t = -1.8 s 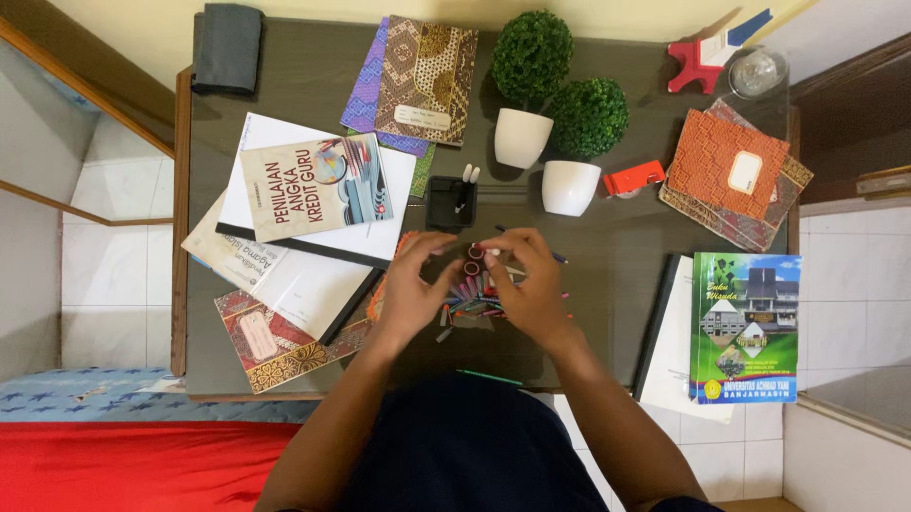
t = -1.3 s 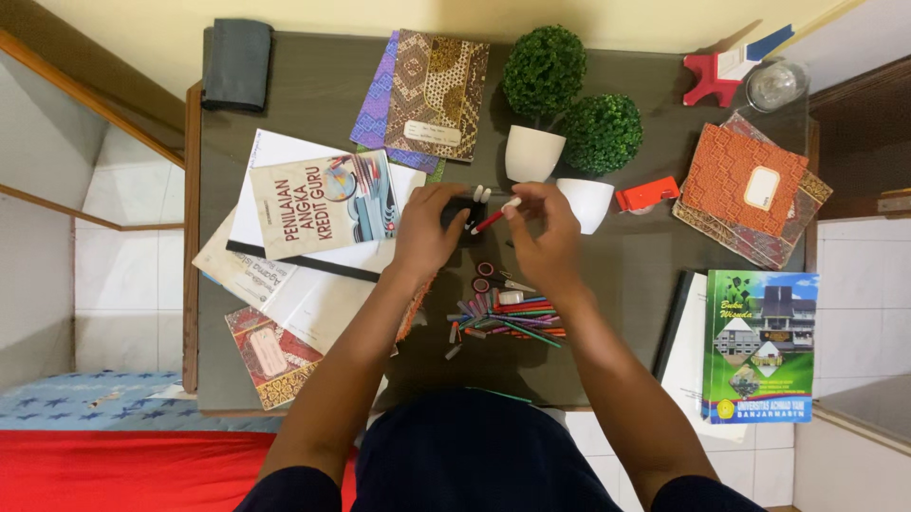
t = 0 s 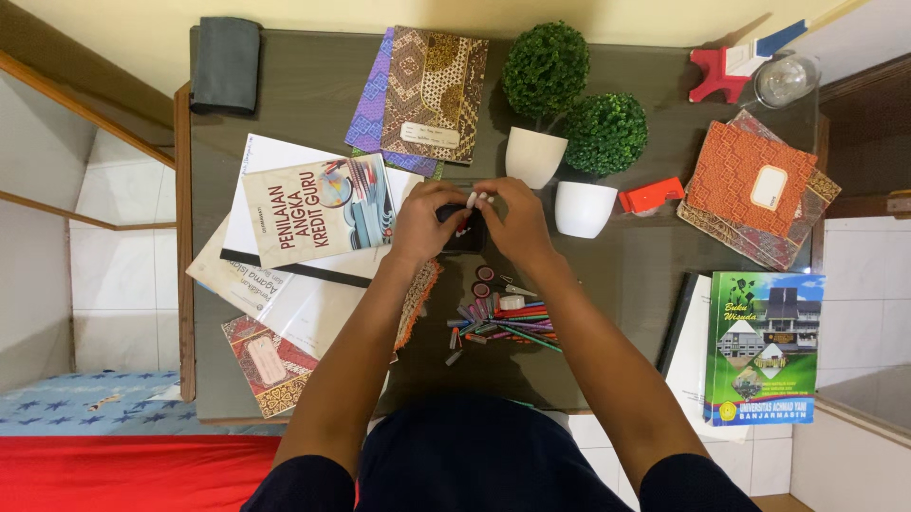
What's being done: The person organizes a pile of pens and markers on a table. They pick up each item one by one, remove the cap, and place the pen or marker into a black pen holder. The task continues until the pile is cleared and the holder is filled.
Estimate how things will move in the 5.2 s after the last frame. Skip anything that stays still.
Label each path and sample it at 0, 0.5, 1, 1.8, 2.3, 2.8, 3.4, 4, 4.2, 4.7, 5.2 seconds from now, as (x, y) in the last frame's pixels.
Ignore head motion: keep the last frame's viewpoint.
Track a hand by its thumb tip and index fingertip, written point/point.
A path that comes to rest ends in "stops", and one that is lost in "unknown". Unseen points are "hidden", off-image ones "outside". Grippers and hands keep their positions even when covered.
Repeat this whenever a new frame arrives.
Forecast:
left hand: (465, 214)/(465, 199) (468, 217)/(466, 199) (474, 219)/(475, 201) (469, 218)/(467, 200) (471, 216)/(467, 200) (474, 218)/(470, 201) (474, 219)/(472, 201) (474, 219)/(472, 199) (473, 221)/(471, 197) (462, 231)/(446, 193) (471, 337)/(474, 325)
right hand: (480, 203)/(479, 187) (479, 207)/(477, 193) (487, 214)/(484, 187) (486, 202)/(484, 186) (486, 205)/(483, 187) (485, 207)/(482, 194) (483, 201)/(481, 188) (482, 203)/(480, 188) (482, 205)/(481, 184) (509, 230)/(515, 210) (541, 333)/(543, 323)

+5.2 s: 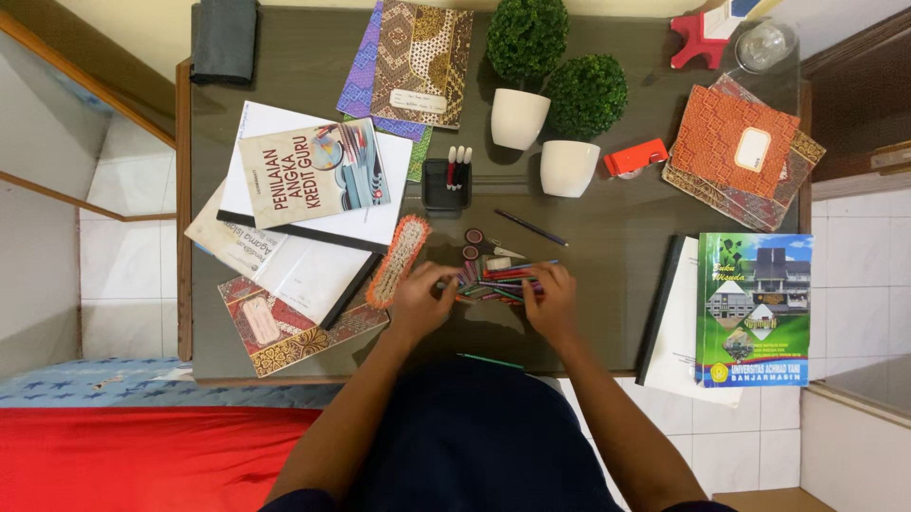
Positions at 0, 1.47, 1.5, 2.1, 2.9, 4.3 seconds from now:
red marker with white cap: (508, 273) (508, 273) (508, 273) (508, 273) (508, 300) (468, 277)
left hand: (456, 280)/(458, 269) (465, 309)/(467, 299) (465, 307)/(467, 296) (451, 289)/(452, 276) (450, 310)/(450, 299) (457, 274)/(459, 268)
right hand: (525, 282)/(527, 272) (522, 286)/(521, 277) (521, 285)/(519, 276) (518, 274)/(516, 265) (512, 310)/(515, 297) (481, 296)/(478, 282)

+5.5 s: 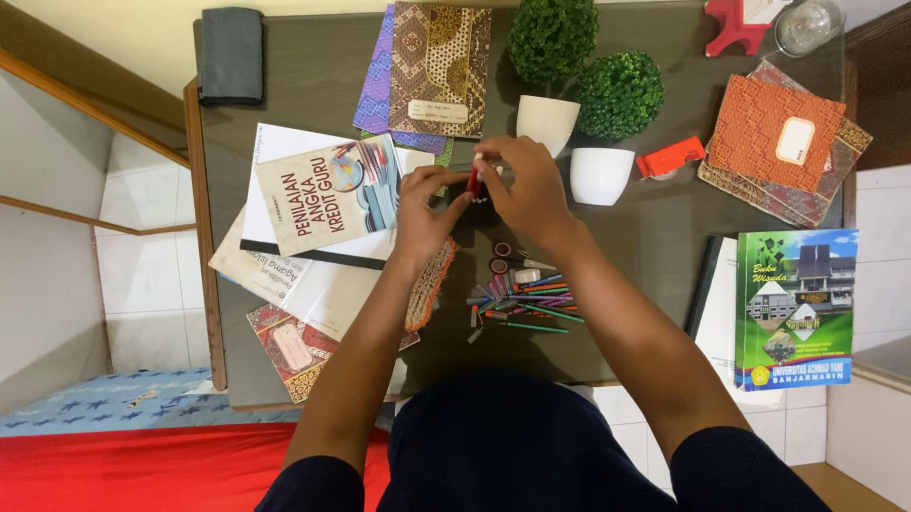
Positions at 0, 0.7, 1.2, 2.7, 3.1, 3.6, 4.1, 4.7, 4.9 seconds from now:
red marker with white cap: (474, 179) (471, 177) (471, 179) (458, 196) stops
left hand: (468, 199)/(464, 174) (469, 187)/(467, 170) (468, 187)/(465, 171) (468, 253)/(468, 236) (493, 319)/(493, 304) (509, 349)/(512, 335) (516, 347)/(520, 333) (504, 328)/(503, 320) (508, 323)/(506, 316)
right hand: (479, 165)/(480, 151) (472, 172)/(473, 161) (471, 173)/(473, 164) (542, 245)/(540, 233) (543, 319)/(541, 308) (552, 337)/(553, 328) (556, 340)/(558, 333) (560, 344)/(562, 337) (563, 343)/(564, 334)

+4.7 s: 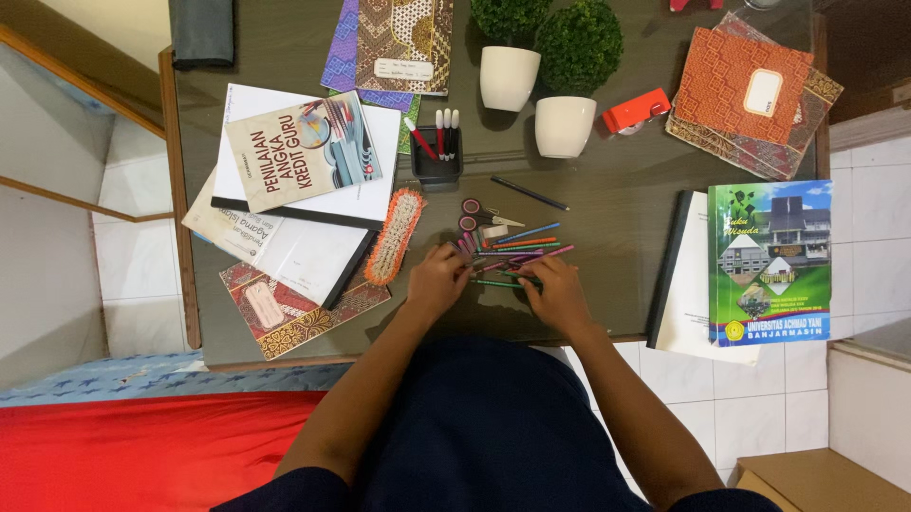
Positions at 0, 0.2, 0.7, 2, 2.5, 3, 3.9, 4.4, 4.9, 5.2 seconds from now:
dark green marker: (501, 253) (501, 253) (501, 253) (486, 281) (469, 267) (464, 224) (456, 141) (445, 139) (456, 137) (459, 139)
left hand: (467, 271)/(466, 263) (473, 267)/(471, 261) (481, 269)/(476, 260) (468, 286)/(467, 274) (460, 270)/(458, 259) (459, 230)/(450, 206) (404, 129)/(403, 112) (417, 125)/(415, 108) (427, 125)/(421, 102) (426, 125)/(424, 103)
right hand: (521, 282)/(523, 275) (523, 279)/(524, 271) (524, 277)/(524, 269) (497, 286)/(493, 276) (464, 275)/(465, 253) (452, 224)/(455, 196) (457, 117)/(458, 101) (439, 125)/(438, 109) (450, 125)/(451, 106) (449, 128)/(454, 109)

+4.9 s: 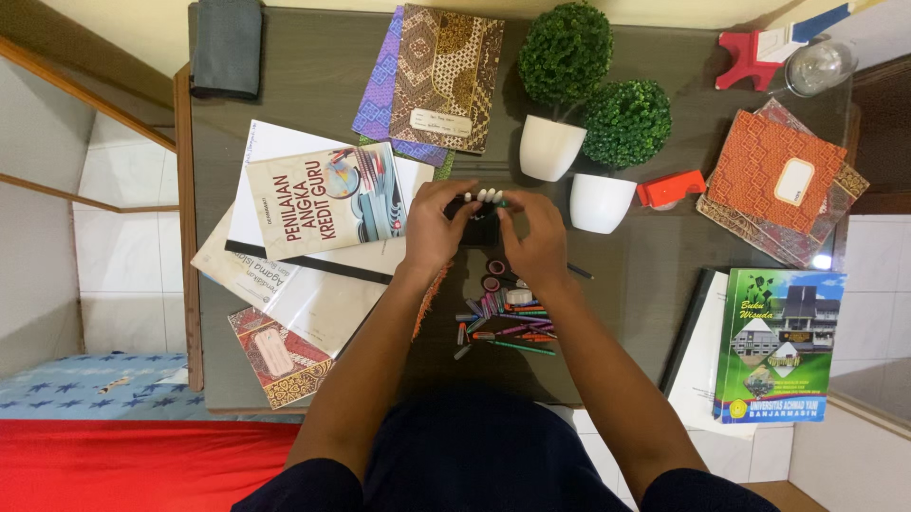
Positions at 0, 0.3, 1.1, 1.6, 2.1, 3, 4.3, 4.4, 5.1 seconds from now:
red marker with white cap: (467, 205) (462, 207) (473, 209) (465, 244) stops
green marker: (522, 348) (522, 348) (522, 348) (522, 348) (517, 357) (527, 359) (538, 371) (539, 375) (533, 381)
left hand: (475, 205)/(473, 182) (474, 203)/(475, 182) (469, 239)/(464, 218) (486, 333)/(488, 322) (475, 351)/(478, 338) (479, 343)/(478, 336) (494, 370)/(499, 356) (495, 374)/(500, 360) (506, 397)/(508, 379)
right hand: (502, 213)/(507, 195) (499, 211)/(509, 194) (526, 236)/(535, 224) (542, 319)/(545, 310) (519, 367)/(518, 354) (533, 370)/(532, 359) (543, 380)/(540, 369) (541, 383)/(538, 369) (549, 392)/(542, 375)

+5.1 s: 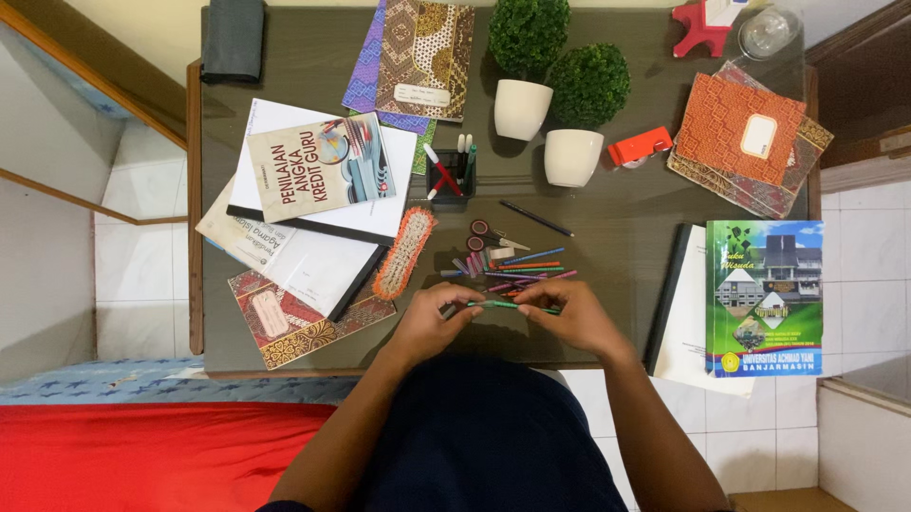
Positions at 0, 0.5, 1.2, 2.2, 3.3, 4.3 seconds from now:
green marker: (508, 304) (515, 319) (516, 324) (506, 310) (504, 229) (468, 163)
left hand: (480, 313)/(482, 298) (488, 329)/(490, 311) (490, 331)/(490, 314) (493, 323)/(493, 286) (459, 244)/(452, 220) (438, 162)/(432, 153)
right hand: (523, 314)/(518, 301) (525, 327)/(524, 319) (516, 331)/(518, 323) (504, 320)/(504, 301) (520, 222)/(526, 202) (474, 160)/(480, 149)

